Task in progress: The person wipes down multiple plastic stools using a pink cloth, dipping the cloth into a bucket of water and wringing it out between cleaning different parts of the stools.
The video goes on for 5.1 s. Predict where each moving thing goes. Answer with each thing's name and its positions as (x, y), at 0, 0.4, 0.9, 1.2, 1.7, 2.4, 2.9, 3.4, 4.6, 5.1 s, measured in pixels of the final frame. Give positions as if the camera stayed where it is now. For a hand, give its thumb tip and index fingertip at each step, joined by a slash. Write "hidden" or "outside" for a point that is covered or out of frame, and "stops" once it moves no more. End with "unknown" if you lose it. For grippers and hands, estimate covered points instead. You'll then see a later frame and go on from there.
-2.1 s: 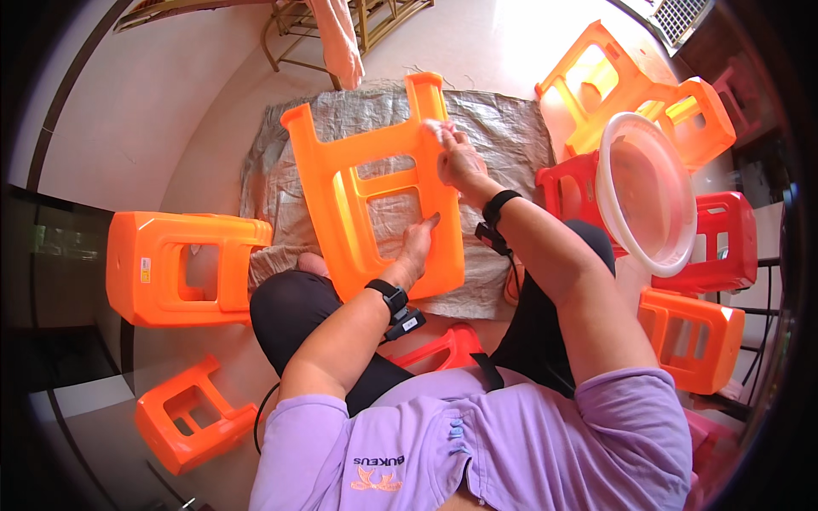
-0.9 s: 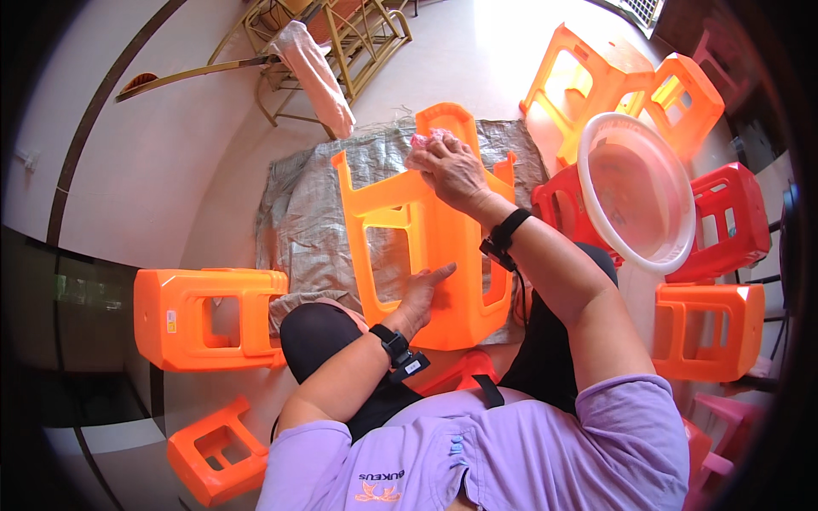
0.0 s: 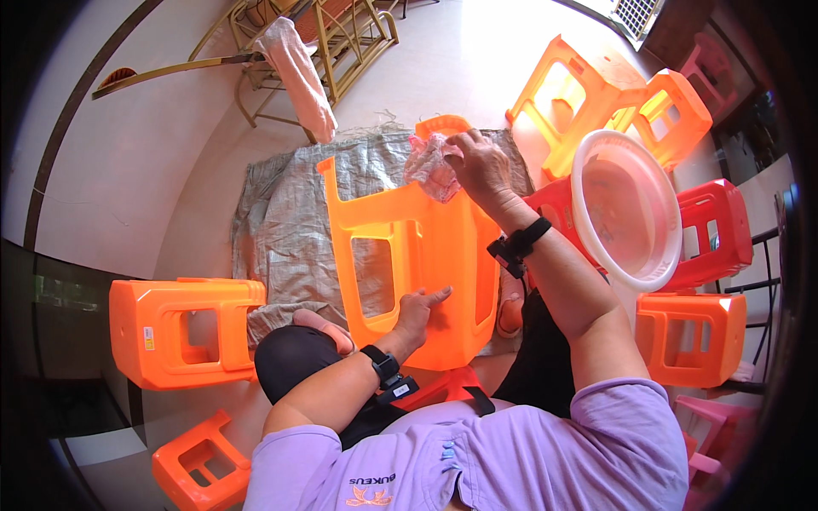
orange plastic stool: (419, 253) (417, 252) (417, 252) (415, 253) (413, 254) (405, 256) (391, 257) (391, 259) (400, 257) (400, 255)
pink cloth: (432, 166) (437, 155) (421, 179) (442, 169) (430, 182) (409, 206) (365, 237) (402, 326) (487, 275) (419, 336)
left hand: (445, 289)/(438, 291) (449, 291)/(445, 292) (443, 291)/(437, 291) (443, 291)/(438, 291) (435, 287)/(427, 287) (395, 273)/(404, 283) (356, 261)/(369, 253) (356, 267)/(374, 262) (378, 269)/(378, 267) (358, 263)/(378, 264)
right hand: (449, 160)/(452, 143) (459, 135)/(454, 125) (423, 170)/(423, 159) (434, 157)/(441, 137) (425, 167)/(427, 143) (414, 187)/(419, 162) (363, 235)/(364, 203) (418, 334)/(403, 311) (491, 264)/(491, 267) (408, 323)/(421, 303)

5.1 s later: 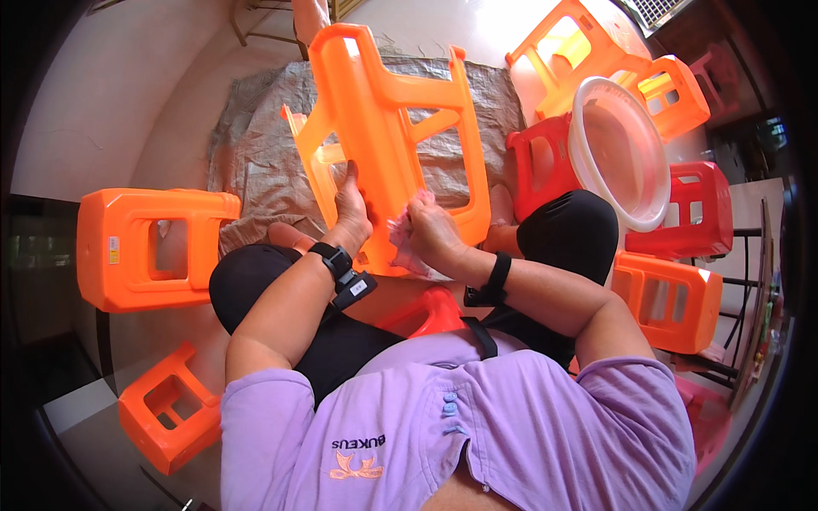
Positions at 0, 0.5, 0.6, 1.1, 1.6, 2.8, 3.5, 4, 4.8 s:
pink cloth: (406, 240) (368, 76) (366, 78) (412, 94) (370, 63) (438, 85) (453, 93) (466, 149) (468, 117)
left hand: (348, 159)/(368, 165) (352, 161)/(365, 186) (353, 161)/(368, 181) (354, 161)/(372, 174) (351, 166)/(371, 191) (340, 172)/(353, 178) (338, 171)/(356, 177) (344, 164)/(360, 169) (342, 166)/(362, 171)
right hand: (397, 225)/(411, 206) (382, 108)/(377, 77) (385, 111)/(380, 79) (416, 96)/(424, 90) (368, 83)/(364, 59) (439, 97)/(449, 85) (450, 103)/(460, 93) (476, 149)/(472, 150) (463, 130)/(464, 112)

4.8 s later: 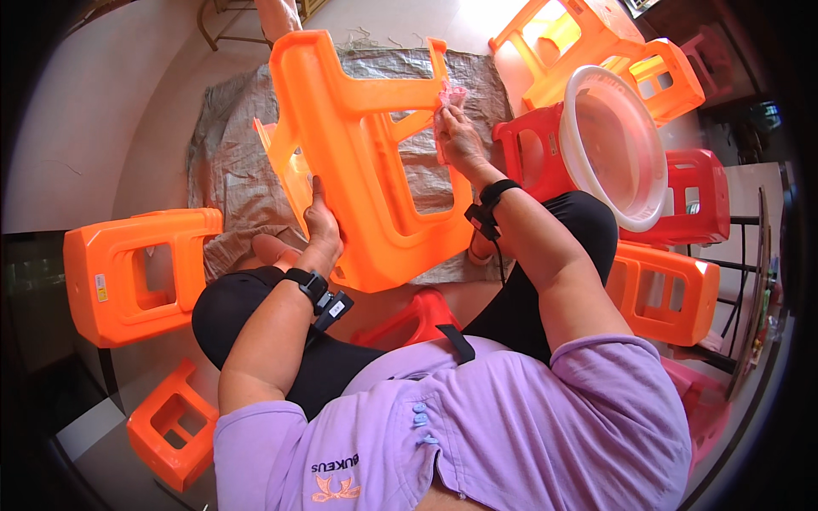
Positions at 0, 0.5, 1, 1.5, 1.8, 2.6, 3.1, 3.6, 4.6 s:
orange plastic stool: (368, 164) (367, 165) (367, 163) (364, 159) (359, 166) (310, 174) (372, 152) (373, 166) (376, 162)
pink cloth: (447, 112) (464, 210) (404, 243) (358, 185) (395, 239) (397, 234) (403, 130) (373, 116) (405, 63)
left hand: (315, 178)/(337, 180) (316, 171)/(335, 174) (323, 164)/(341, 170) (315, 166)/(337, 166) (290, 179)/(305, 189) (351, 158)/(369, 158) (362, 154)/(378, 170) (374, 165)/(381, 170) (398, 180)/(392, 191)
right hand: (442, 127)/(442, 107) (466, 202)/(464, 206) (404, 266)/(403, 244) (356, 188)/(350, 172) (398, 254)/(396, 240) (411, 225)/(407, 194) (403, 154)/(400, 116) (376, 129)/(367, 110) (392, 69)/(405, 50)

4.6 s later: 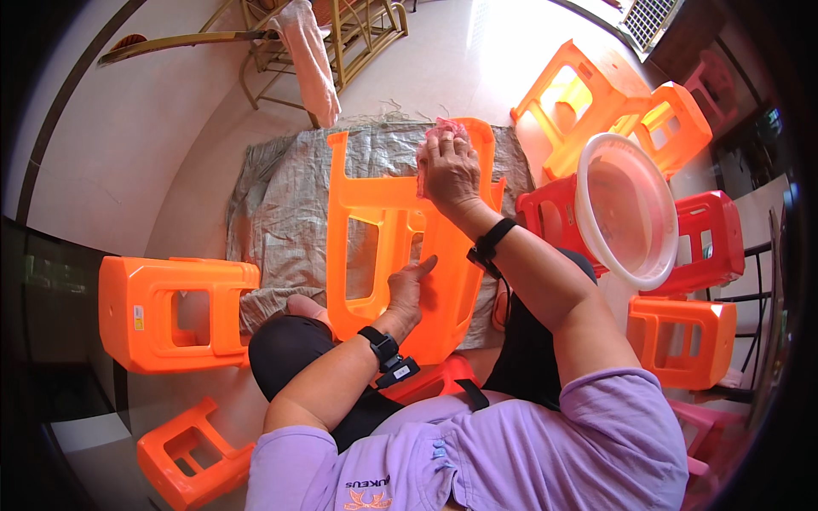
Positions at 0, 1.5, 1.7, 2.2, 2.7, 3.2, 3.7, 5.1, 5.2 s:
pink cloth: (437, 148) (409, 178) (418, 148) (413, 164) (421, 168) (421, 168) (418, 168) (424, 169) (417, 170)
left hand: (431, 257)/(425, 267) (409, 241)/(411, 259) stops
right hand: (426, 154)/(437, 135) (413, 180)/(415, 155) (423, 150)/(426, 123) (416, 154)/(430, 138) (438, 130)/(441, 124) (438, 139)/(435, 123) (434, 135)/(436, 123) (444, 137)/(446, 122) (435, 152)/(436, 137)

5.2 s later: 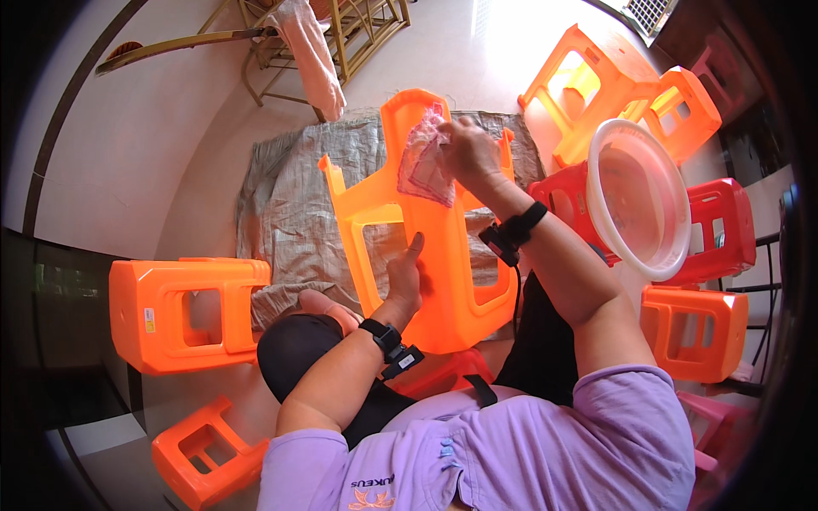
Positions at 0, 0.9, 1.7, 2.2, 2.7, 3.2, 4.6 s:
orange plastic stool: (424, 230) (423, 231) (423, 234) (427, 236) (427, 234) (423, 229) (401, 239)
pink cloth: (426, 161) (436, 169) (426, 166) (498, 179) (511, 242) (448, 314) (459, 293)
left hand: (419, 234)/(422, 257) (397, 238)/(407, 239) (394, 236)/(405, 236) (389, 232)/(403, 233) (399, 226)/(408, 228) (398, 222)/(405, 230) (358, 236)/(326, 243)
right hand: (443, 142)/(444, 127) (438, 179)/(446, 156) (434, 192)/(432, 160) (494, 185)/(501, 175) (500, 248)/(509, 253) (444, 327)/(455, 321) (470, 288)/(475, 269)

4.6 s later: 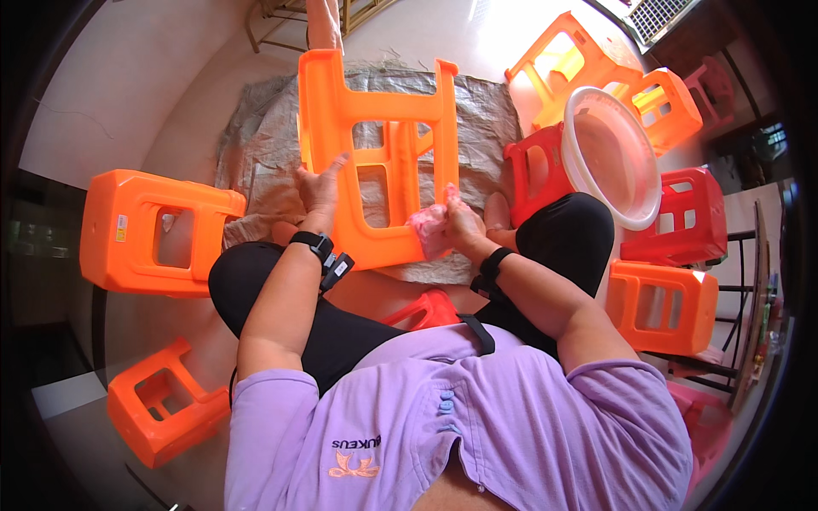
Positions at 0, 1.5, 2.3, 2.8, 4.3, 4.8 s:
orange plastic stool: (381, 166) (404, 173) (398, 170) (396, 174) (391, 171) (399, 173)
pink cloth: (431, 227) (385, 123) (461, 141) (461, 92) (456, 121) (463, 108)
left hand: (340, 156)/(308, 165) (373, 195)/(346, 178) (356, 189)/(323, 151) stops
right hand: (443, 223)/(449, 206) (386, 130)/(390, 117) (456, 136)/(464, 116) (452, 104)/(461, 81) (459, 126)/(459, 130) (471, 101)/(473, 99)

